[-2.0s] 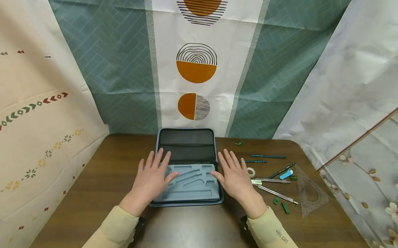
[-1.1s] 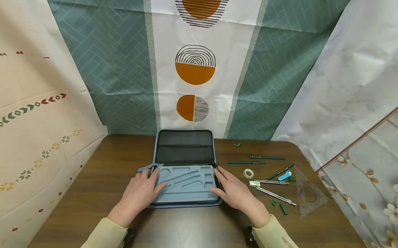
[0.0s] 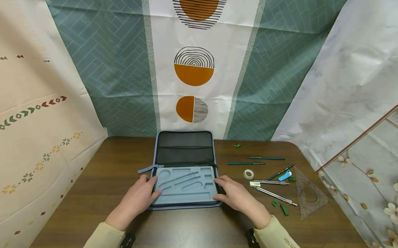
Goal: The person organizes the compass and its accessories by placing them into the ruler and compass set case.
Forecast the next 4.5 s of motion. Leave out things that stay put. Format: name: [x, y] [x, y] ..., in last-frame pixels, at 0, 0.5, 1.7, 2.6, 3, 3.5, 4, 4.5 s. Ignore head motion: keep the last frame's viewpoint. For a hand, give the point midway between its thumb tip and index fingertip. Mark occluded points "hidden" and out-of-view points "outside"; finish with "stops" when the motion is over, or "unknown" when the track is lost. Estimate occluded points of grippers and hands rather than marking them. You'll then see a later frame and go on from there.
blue zippered compass set case: [185, 170] [192, 170] stops
left hand: [157, 185] [164, 186] [165, 191] stops
right hand: [212, 189] [219, 191] [221, 192] [228, 183] [239, 176] [242, 176] stops

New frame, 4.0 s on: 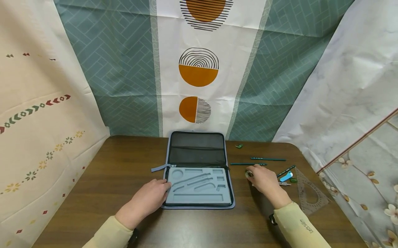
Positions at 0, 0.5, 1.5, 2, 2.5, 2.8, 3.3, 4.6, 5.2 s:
small roll of clear tape: [249, 174] [249, 174] [238, 170] [221, 172] [204, 172] [194, 173] [184, 173] [176, 174] [177, 174]
right hand: [245, 176] [246, 175] [234, 170] [217, 172] [200, 173] [190, 174] [179, 174] [171, 176] [172, 177]

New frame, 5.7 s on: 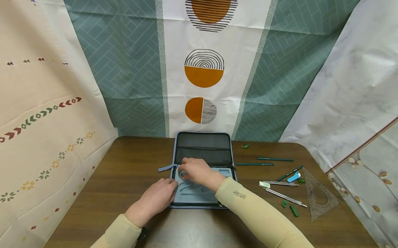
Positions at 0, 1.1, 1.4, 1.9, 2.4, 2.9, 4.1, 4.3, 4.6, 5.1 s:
green angled compass attachment: [245, 146] [245, 146] [245, 146] [245, 146] [245, 146] [243, 145] [244, 148] [244, 149] [242, 150] [241, 156]
right hand: [178, 177] [204, 163] [216, 159] [229, 152] [240, 147] [242, 148] [243, 151] [242, 151] [238, 152] [236, 158]

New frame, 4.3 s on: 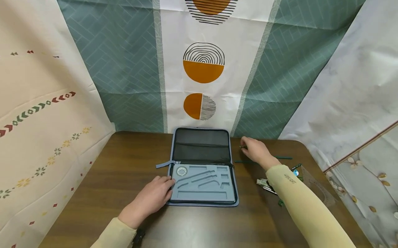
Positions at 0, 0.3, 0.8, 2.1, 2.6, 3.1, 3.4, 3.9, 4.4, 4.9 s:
green angled compass attachment: [243, 147] [241, 149] [239, 154] [230, 173] [227, 180] stops
right hand: [241, 149] [237, 150] [234, 156] [229, 173] [226, 178] [224, 183] stops

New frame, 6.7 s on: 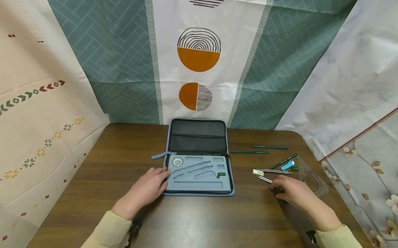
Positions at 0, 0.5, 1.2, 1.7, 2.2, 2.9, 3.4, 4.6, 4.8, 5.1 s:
small green plastic block: [276, 191] [277, 191] [267, 185] [251, 175] [229, 168] [204, 162] [193, 159] [186, 160] stops
right hand: [272, 195] [274, 195] [265, 188] [249, 177] [226, 172] [201, 165] [191, 160] [184, 160] stops

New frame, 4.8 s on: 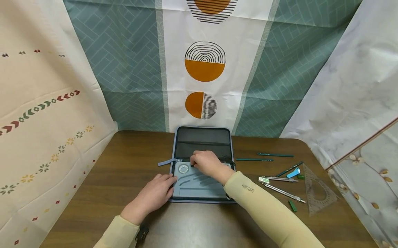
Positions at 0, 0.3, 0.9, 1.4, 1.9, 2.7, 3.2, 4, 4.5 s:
right hand: [190, 166] [191, 166] [192, 166] [197, 163] [210, 164] [233, 175] [251, 184] [270, 203] [273, 208]

